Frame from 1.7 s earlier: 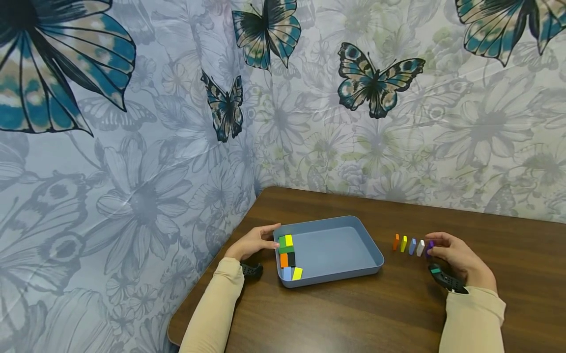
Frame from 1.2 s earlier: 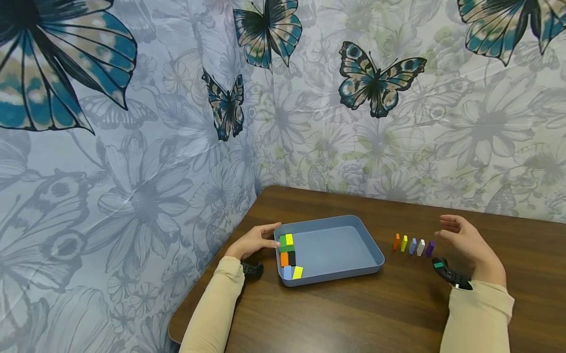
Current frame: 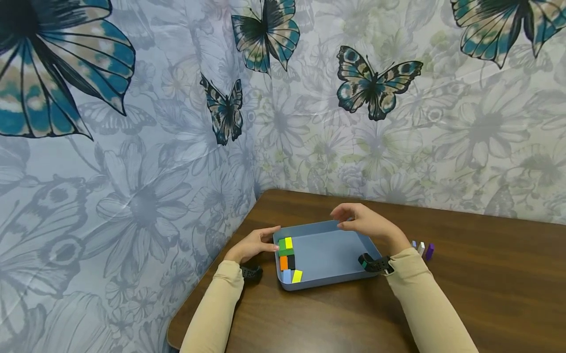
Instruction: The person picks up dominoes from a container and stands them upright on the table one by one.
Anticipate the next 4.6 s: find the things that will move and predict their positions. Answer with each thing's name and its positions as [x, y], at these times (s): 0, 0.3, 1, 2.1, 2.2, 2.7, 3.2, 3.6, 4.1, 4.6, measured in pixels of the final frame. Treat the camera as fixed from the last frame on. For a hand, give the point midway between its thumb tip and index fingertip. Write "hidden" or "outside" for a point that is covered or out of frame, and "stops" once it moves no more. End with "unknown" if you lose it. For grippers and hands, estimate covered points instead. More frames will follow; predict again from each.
right hand: [335, 223] [313, 231] [298, 256] [300, 274] [300, 274] [300, 276] [299, 277] [299, 276] [300, 273] [297, 262]

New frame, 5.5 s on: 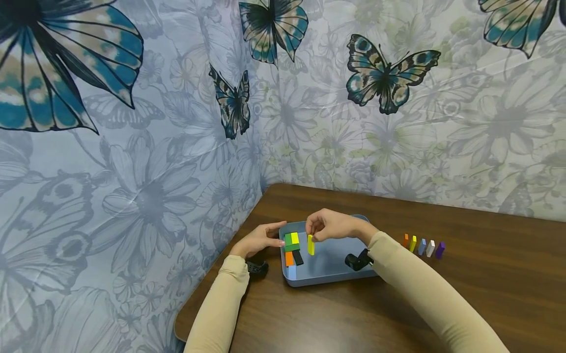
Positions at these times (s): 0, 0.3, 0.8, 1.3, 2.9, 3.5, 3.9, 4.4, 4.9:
yellow domino: [310, 245] [315, 237] [330, 228] [357, 220] [453, 239] [451, 250] stops
right hand: [311, 241] [313, 233] [330, 223] [359, 215] [457, 234] [454, 249] [455, 248] [457, 226] [400, 209]

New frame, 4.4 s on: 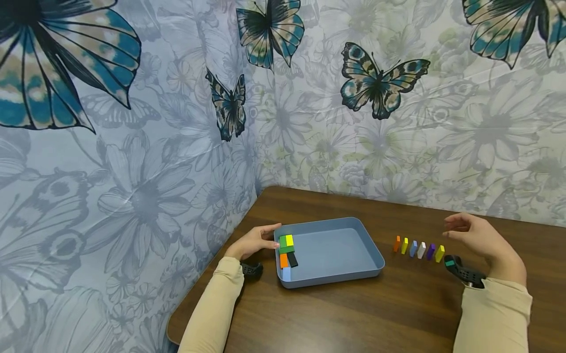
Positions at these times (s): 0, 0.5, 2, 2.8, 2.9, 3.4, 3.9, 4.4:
right hand: [446, 229] [391, 212] [296, 243] [298, 249] [298, 249] [295, 252] stops

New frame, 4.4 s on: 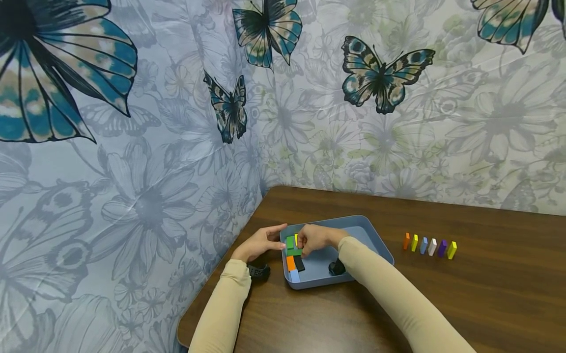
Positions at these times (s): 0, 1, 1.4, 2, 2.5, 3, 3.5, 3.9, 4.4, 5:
green domino: [294, 252] [301, 248] [305, 242] [319, 231] [352, 237] [393, 250] [407, 258] [407, 262] stops
right hand: [301, 256] [304, 245] [306, 239] [318, 228] [352, 235] [395, 244] [406, 252] [407, 257] stops

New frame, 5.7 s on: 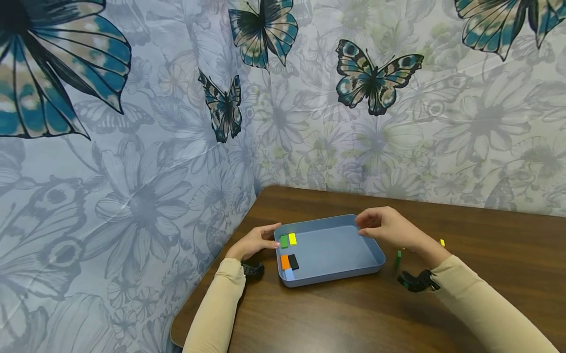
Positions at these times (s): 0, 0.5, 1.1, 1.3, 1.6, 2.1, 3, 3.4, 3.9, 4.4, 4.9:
yellow domino: [293, 239] [293, 239] [293, 239] [293, 239] [293, 240] [300, 245] [300, 249] [301, 245] [304, 239] [307, 229] [323, 229]
right hand: [358, 231] [310, 219] [295, 232] [294, 238] [294, 240] [296, 244] [305, 251] [307, 246] [308, 237] [310, 228] [323, 224]

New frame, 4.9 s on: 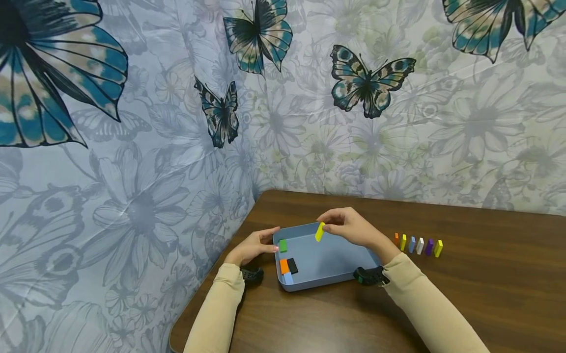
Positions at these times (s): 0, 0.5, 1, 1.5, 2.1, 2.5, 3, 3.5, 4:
yellow domino: [320, 231] [352, 234] [388, 239] [407, 247] [406, 254] [407, 258] stops
right hand: [320, 227] [351, 230] [390, 235] [409, 245] [408, 254] [407, 258] stops

